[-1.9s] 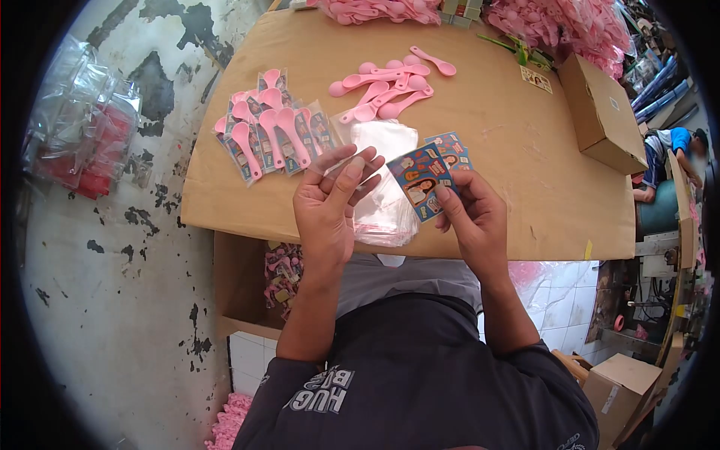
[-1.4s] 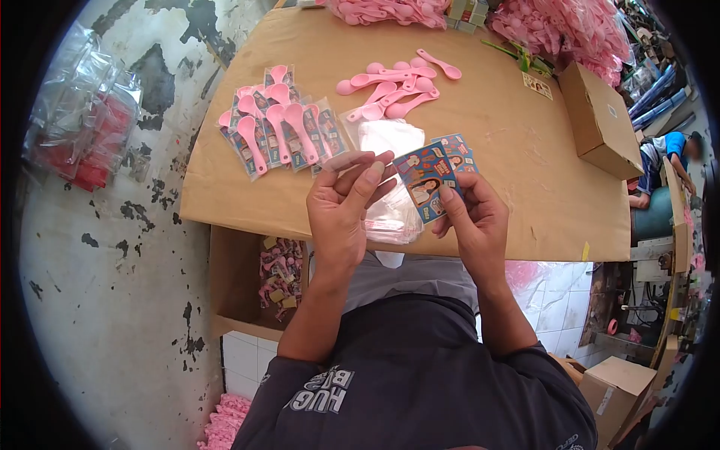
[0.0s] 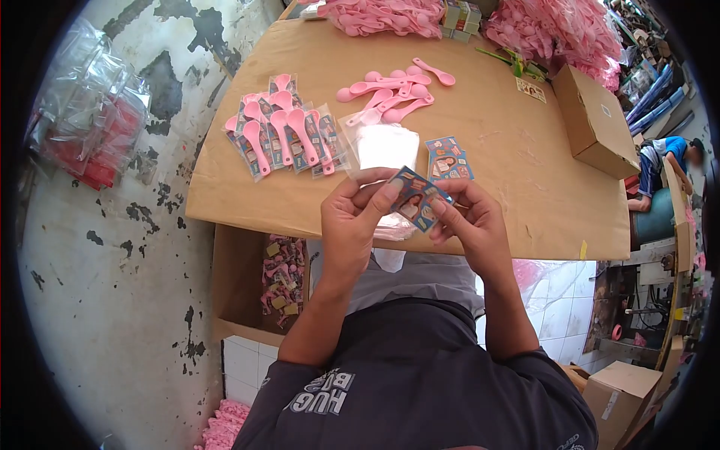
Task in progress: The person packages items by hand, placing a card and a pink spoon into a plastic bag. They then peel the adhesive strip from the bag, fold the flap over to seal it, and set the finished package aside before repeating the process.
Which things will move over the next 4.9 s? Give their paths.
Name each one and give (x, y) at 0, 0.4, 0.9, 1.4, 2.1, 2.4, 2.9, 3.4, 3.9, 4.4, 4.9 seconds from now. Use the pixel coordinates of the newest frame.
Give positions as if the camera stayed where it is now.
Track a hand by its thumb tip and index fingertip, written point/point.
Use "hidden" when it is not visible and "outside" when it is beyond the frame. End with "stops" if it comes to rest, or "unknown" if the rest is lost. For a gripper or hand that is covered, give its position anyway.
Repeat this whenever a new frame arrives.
blue illustrated card: (417, 198) (395, 187) (385, 180) (380, 191) (353, 190) (309, 190) (341, 209) (352, 209) (313, 181) (329, 176) (375, 186)
clear plastic bag: (385, 189) (389, 187) (391, 190) (390, 196) (368, 199) (321, 201) (356, 223) (366, 221) (324, 187) (342, 183) (384, 194)
pink plastic spoon: (435, 72) (435, 72) (435, 72) (435, 72) (435, 72) (435, 72) (421, 63) (438, 80) (463, 109) (389, 196) (367, 181)
left hand: (392, 185)/(392, 167) (379, 175)/(376, 158) (395, 189)/(391, 170) (380, 180)/(360, 135) (363, 178)/(371, 142) (308, 168)/(322, 151) (330, 197)/(352, 173) (342, 198)/(365, 171) (288, 168)/(312, 140) (300, 167)/(322, 133) (349, 163)/(381, 143)
right hand: (439, 197)/(435, 188) (427, 205)/(428, 199) (420, 196)/(420, 193) (409, 199)/(401, 191) (391, 204)/(410, 187) (392, 233)/(377, 226) (418, 56)/(414, 45) (439, 68)/(437, 63) (506, 108)/(505, 108) (438, 205)/(438, 200) (408, 213)/(426, 193)

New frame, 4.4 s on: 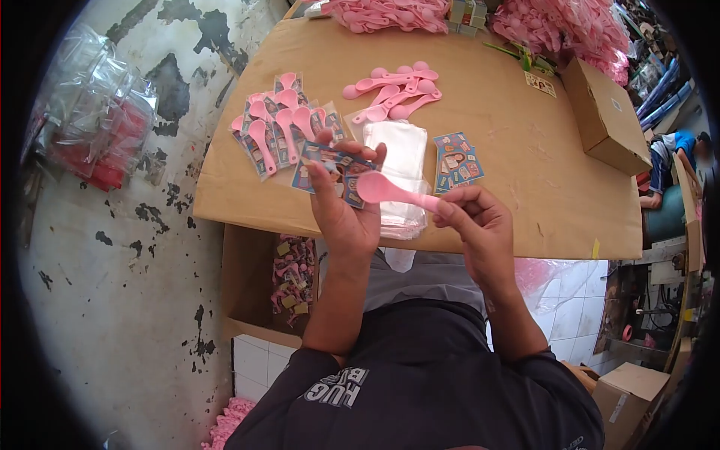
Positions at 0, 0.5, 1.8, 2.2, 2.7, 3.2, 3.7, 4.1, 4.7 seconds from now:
blue illustrated card: (333, 174) (381, 183) (416, 220) (409, 241) (422, 243) (411, 229) (409, 225) (423, 236) (436, 224)
clear plastic bag: (347, 181) (390, 192) (415, 200) (409, 218) (426, 231) (412, 220) (410, 213) (424, 233) (436, 222)
pink plastic spoon: (396, 193) (374, 179) (415, 196) (414, 212) (433, 221) (411, 201) (412, 199) (423, 204) (432, 202)
left hand: (303, 165)/(325, 131) (353, 160)/(387, 140) (423, 192)/(427, 170) (418, 212)/(406, 169) (432, 227)/(428, 178) (413, 195)/(409, 191) (391, 200)/(399, 187) (394, 207)/(401, 197) (421, 206)/(414, 176)
right hand: (446, 203)/(446, 197) (415, 212)/(433, 191) (429, 212)/(443, 153) (435, 178)/(432, 156) (460, 173)/(459, 160) (470, 187)/(461, 184) (432, 194)/(426, 188) (449, 205)/(438, 206) (450, 209)/(454, 179)

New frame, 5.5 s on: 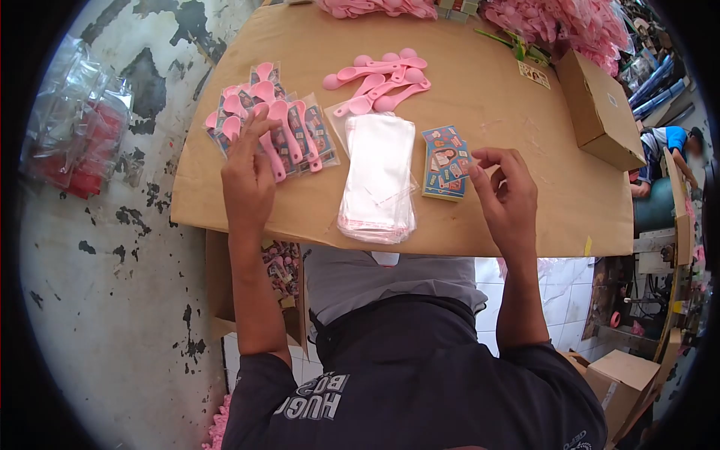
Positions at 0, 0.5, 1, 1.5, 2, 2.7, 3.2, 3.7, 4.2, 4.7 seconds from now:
blue illustrated card: (266, 133) (294, 115) (296, 107) stops
clear plastic bag: (266, 133) (294, 113) (296, 106) stops
pink plastic spoon: (330, 129) (294, 101) stops
blue illustrated card: (448, 153) (456, 148) (480, 141) (480, 139) (432, 168) (405, 192) (405, 187) (382, 170) (393, 198) (392, 209)
clear plastic bag: hidden hidden hidden (318, 149) (313, 166) (358, 156) (368, 171) (387, 176) (396, 198) (398, 213)
left hand: (266, 140)/(273, 117) (307, 127)/(298, 89) (339, 141)/(324, 143) (324, 128)/(321, 133) (317, 151)/(318, 142) (377, 152)/(379, 137) (393, 166)/(390, 146) (401, 177)/(401, 158) (374, 160)/(357, 109) (363, 166)/(368, 119)
right hand: (471, 165)/(477, 152) (454, 153)/(472, 156) (476, 143)/(474, 152) (478, 144)/(478, 155) (445, 179)/(440, 175) (421, 198)/(416, 191) (423, 191)/(420, 188) (420, 185)/(425, 186) (409, 199)/(402, 194) (407, 214)/(407, 212)

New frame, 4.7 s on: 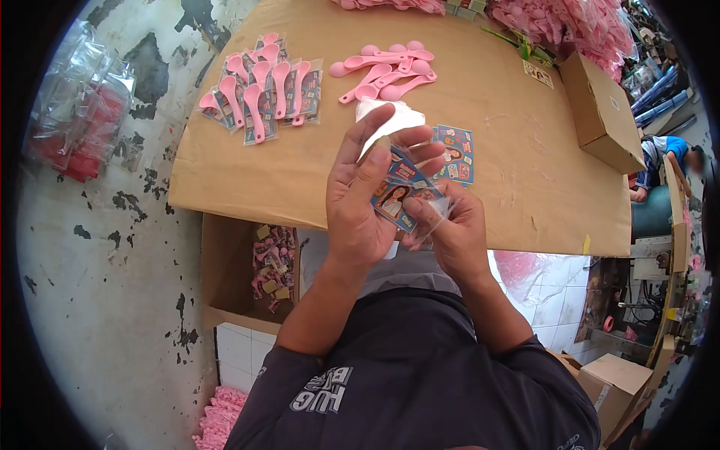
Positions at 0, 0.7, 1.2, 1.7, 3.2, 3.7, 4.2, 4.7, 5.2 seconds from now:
blue illustrated card: (399, 191) (385, 196) (386, 178) (344, 170) (257, 174) (308, 167) (354, 174) (356, 186) (339, 180)
clear plastic bag: (405, 197) (398, 205) (403, 189) (351, 179) (274, 179) (328, 185) (367, 187) (362, 190) (355, 193)
pink plastic spoon: (368, 80) (368, 80) (368, 80) (368, 80) (461, 107) (362, 210) (370, 186) (350, 172) (328, 167)
left hand: (373, 146)/(379, 101) (361, 156)/(387, 122) (404, 164)/(425, 134) (338, 139)/(356, 117) (216, 166)/(238, 127) (263, 153)/(295, 116) (311, 148)/(351, 120) (346, 157)/(367, 130) (321, 147)/(347, 123)
right hand: (413, 199)/(413, 198) (397, 203)/(410, 174) (401, 187)/(422, 167) (402, 228)/(391, 216) (465, 116)/(462, 120) (400, 228)/(388, 206) (402, 216)/(409, 195) (391, 215)/(412, 188) (452, 213)/(457, 187)

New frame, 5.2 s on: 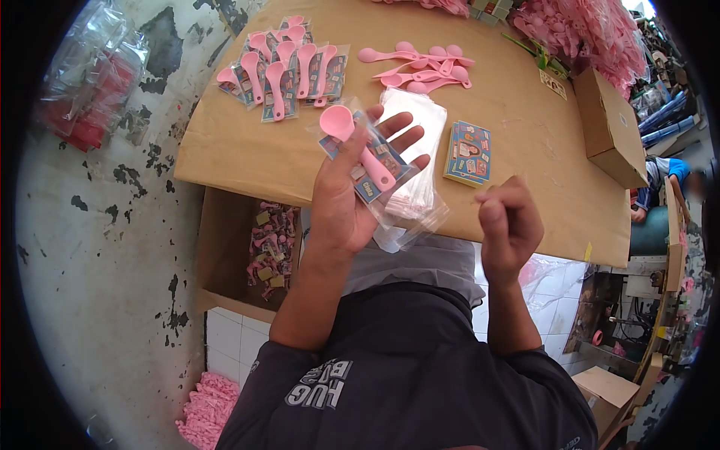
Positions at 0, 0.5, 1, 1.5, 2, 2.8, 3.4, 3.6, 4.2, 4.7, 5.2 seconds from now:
blue illustrated card: (367, 161) (426, 192) (432, 204) (436, 224) (445, 230) (434, 209) (443, 219) (454, 211) (293, 78) stops
clear plastic bag: (382, 175) (443, 225) (436, 185) (442, 206) (450, 215) (434, 204) (443, 219) (454, 210) (293, 75) stops
pink plastic spoon: (358, 146) (427, 181) (439, 172) (450, 189) (460, 206) (438, 180) (446, 221) (455, 208) (297, 68) stops
left hand: (354, 125)/(379, 106) (415, 148)/(444, 142) (439, 178)/(442, 153) (447, 203)/(447, 145) (456, 213)/(455, 158) (423, 179)/(430, 164) (426, 196)/(425, 183) (454, 211)/(456, 168) (284, 92)/(296, 61) (318, 109)/(322, 84) (390, 139)/(372, 146)
right hand: (474, 204)/(484, 178) (441, 210)/(439, 184) (445, 195)/(469, 136) (467, 160)/(470, 141) (517, 146)/(521, 136) (471, 180)/(460, 175) (478, 193)/(474, 191) (478, 194)/(496, 162) (480, 189)/(485, 176) (567, 127)/(572, 124) (480, 149)/(494, 162)

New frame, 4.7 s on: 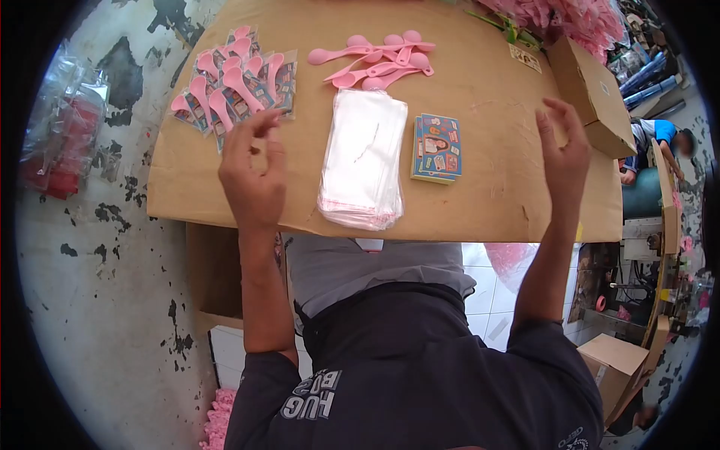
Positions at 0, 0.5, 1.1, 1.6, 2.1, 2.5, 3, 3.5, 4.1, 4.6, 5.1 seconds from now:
blue illustrated card: (438, 146) (449, 142) (471, 133) (404, 155) (405, 162) (379, 178) (382, 186) (406, 174) (370, 178) (360, 166) (358, 202)
clear plastic bag: hidden (362, 152) (302, 140) (323, 174) (288, 154) (305, 162) (296, 158) (317, 162) (354, 166) (378, 175) (370, 204)
left hand: (263, 130)/(263, 103) (346, 146)/(329, 156) (301, 137)/(312, 142) (332, 155)/(329, 138) (292, 144)/(302, 141) (325, 145)/(327, 131) (316, 146)/(319, 134) (339, 150)/(342, 134) (359, 164)/(357, 138) (383, 175)/(382, 153) (332, 157)/(310, 99)
right hand: (543, 107)/(548, 102) (448, 142)/(465, 153) (487, 125)/(479, 135) (418, 144)/(406, 151) (430, 155)/(422, 150) (402, 176)/(396, 170) (419, 180)/(412, 174) (426, 184)/(424, 176) (417, 172)/(412, 166) (411, 168)/(412, 165) (389, 199)/(383, 195)

